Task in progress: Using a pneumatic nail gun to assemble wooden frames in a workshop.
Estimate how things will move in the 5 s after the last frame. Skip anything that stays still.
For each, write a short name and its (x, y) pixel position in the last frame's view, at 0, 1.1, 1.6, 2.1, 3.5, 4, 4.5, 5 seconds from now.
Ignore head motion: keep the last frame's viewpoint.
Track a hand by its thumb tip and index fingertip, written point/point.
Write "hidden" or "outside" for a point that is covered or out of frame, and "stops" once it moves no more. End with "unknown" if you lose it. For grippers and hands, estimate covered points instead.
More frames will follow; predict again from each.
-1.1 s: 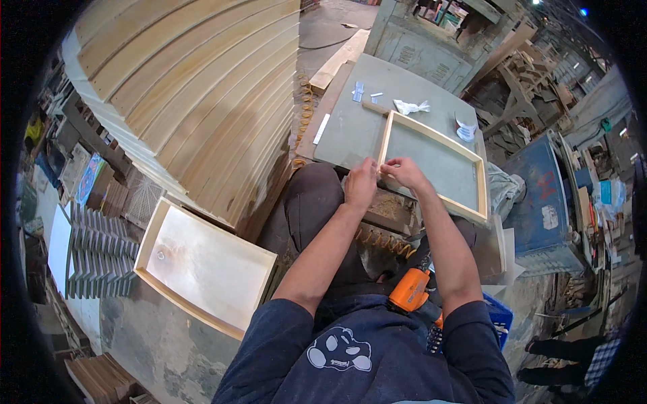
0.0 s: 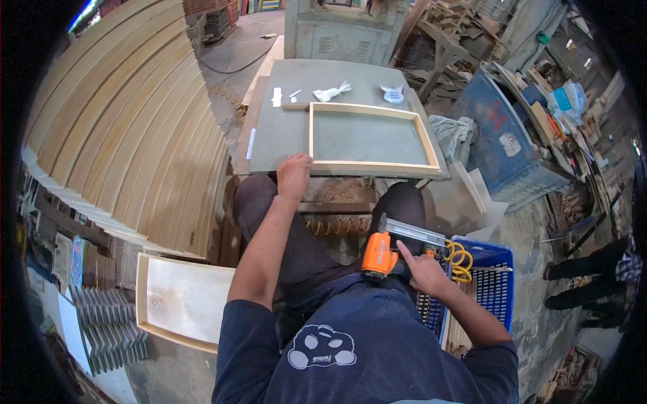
orange pneumatic nail gun: (394, 252) (338, 204) stops
right hand: (414, 281)/(403, 240) (360, 227)/(341, 195) stops

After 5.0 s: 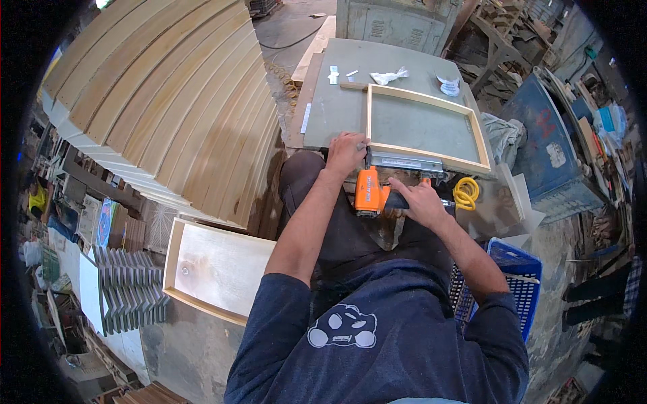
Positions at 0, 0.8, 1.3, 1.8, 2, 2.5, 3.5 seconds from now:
rectangular wooden frame: (427, 128) (431, 125) (441, 108) (425, 62) (420, 72) (416, 75) (439, 87)
orange pneumatic nail gun: (385, 187) (432, 237) (433, 260) (430, 259) (428, 259) (427, 261) (433, 246)
left hand: (364, 151)/(366, 142) (396, 158)/(399, 139) (414, 147)/(421, 141) (406, 83)/(409, 79) (403, 92)/(407, 88) (391, 77)/(386, 75) (410, 120)/(417, 108)
right hand: (405, 212)/(393, 178) (446, 267)/(445, 226) (452, 284)/(450, 251) (448, 282)/(445, 250) (446, 289)/(446, 252) (444, 278)/(439, 255) (441, 269)/(441, 260)

